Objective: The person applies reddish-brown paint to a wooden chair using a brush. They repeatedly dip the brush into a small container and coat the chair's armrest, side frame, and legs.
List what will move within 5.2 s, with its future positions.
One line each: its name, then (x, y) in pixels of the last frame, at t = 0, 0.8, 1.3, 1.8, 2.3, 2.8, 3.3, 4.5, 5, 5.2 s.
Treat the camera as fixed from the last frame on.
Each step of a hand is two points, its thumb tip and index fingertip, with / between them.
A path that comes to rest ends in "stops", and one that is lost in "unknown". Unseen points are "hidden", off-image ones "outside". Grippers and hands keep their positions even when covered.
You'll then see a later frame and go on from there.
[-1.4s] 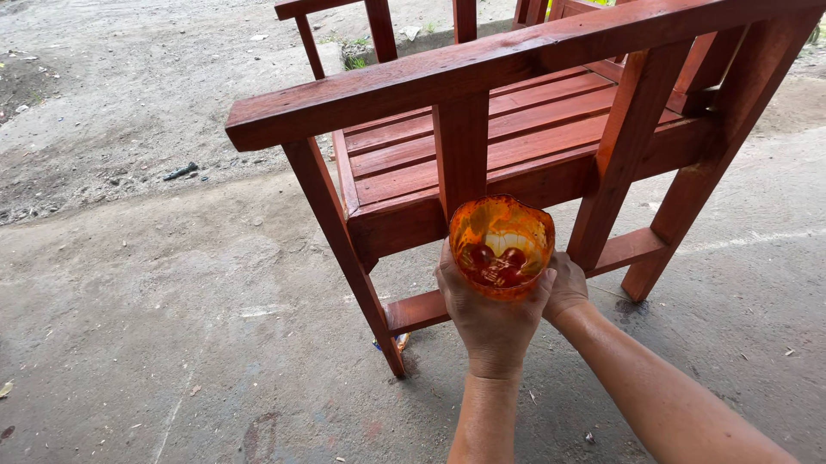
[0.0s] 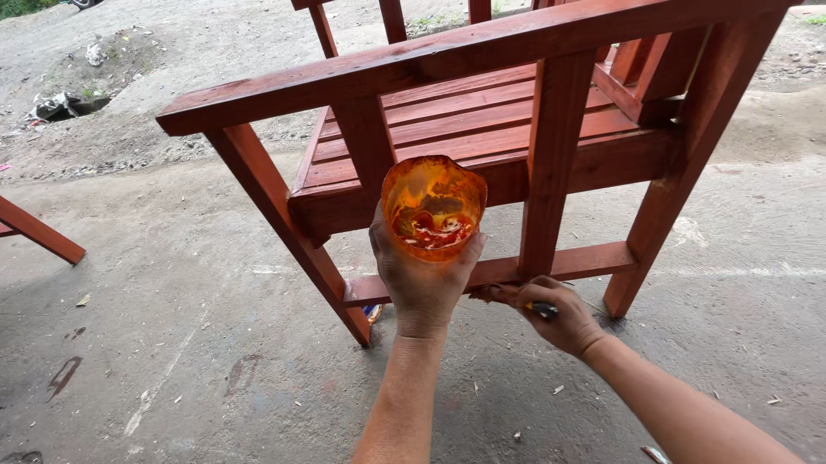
orange plastic paint cup: (432, 210) (497, 246) (526, 279) (558, 291) (557, 275) (550, 272) (550, 269) (556, 219) (554, 211) (548, 213)
paintbrush with yellow and black handle: (519, 300) (590, 251) (638, 197) (576, 282) (613, 265) (664, 198) (711, 190) (647, 186) (664, 245) (636, 231)
left hand: (481, 233)/(397, 196) (542, 264)/(467, 236) (563, 305)/(497, 258) (606, 316)/(544, 257) (605, 304)/(545, 255) (524, 265)/(533, 253) (588, 300)/(536, 248) (595, 259)/(534, 197) (594, 247)/(536, 185) (587, 250)/(527, 188)
right hand: (511, 307)/(510, 301) (572, 243)/(583, 241) (636, 207)/(641, 196) (573, 294)/(567, 291) (621, 280)/(615, 271) (669, 209)/(682, 202) (696, 196)/(709, 199) (615, 205)/(633, 205) (635, 248)/(644, 250) (604, 239)/(617, 238)

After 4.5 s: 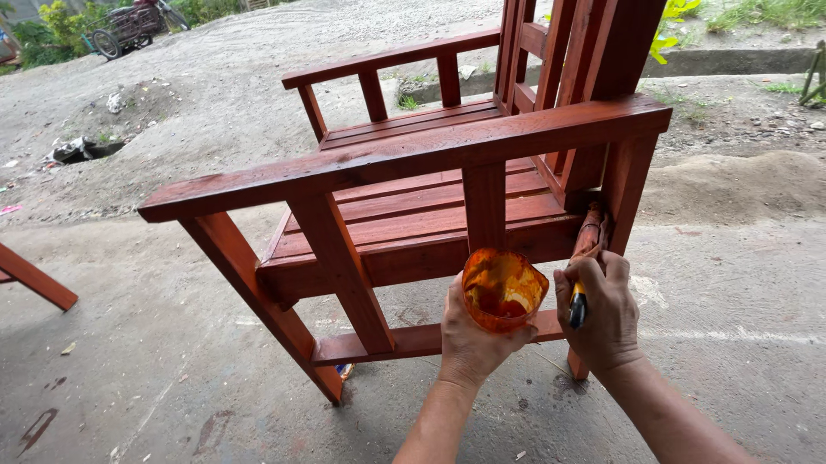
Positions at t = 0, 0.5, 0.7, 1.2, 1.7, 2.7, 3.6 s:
orange plastic paint cup: (502, 290) (498, 284) (494, 285) (509, 295) (499, 294) (479, 281) (481, 281)
paintbrush with yellow and black handle: (585, 262) (604, 316) (577, 302) (595, 313) (610, 297) (592, 249) (603, 287)
left hand: (537, 329)/(482, 269) (534, 319)/(482, 259) (529, 322)/(475, 260) (544, 335)/(486, 265) (535, 335)/(478, 266) (517, 319)/(460, 258) (514, 314)/(463, 260)
right hand: (558, 277)/(573, 278) (579, 317)/(587, 320) (550, 308)/(561, 308) (583, 313)/(588, 314) (596, 291)/(602, 294) (578, 252)/(582, 249) (597, 287)/(605, 288)

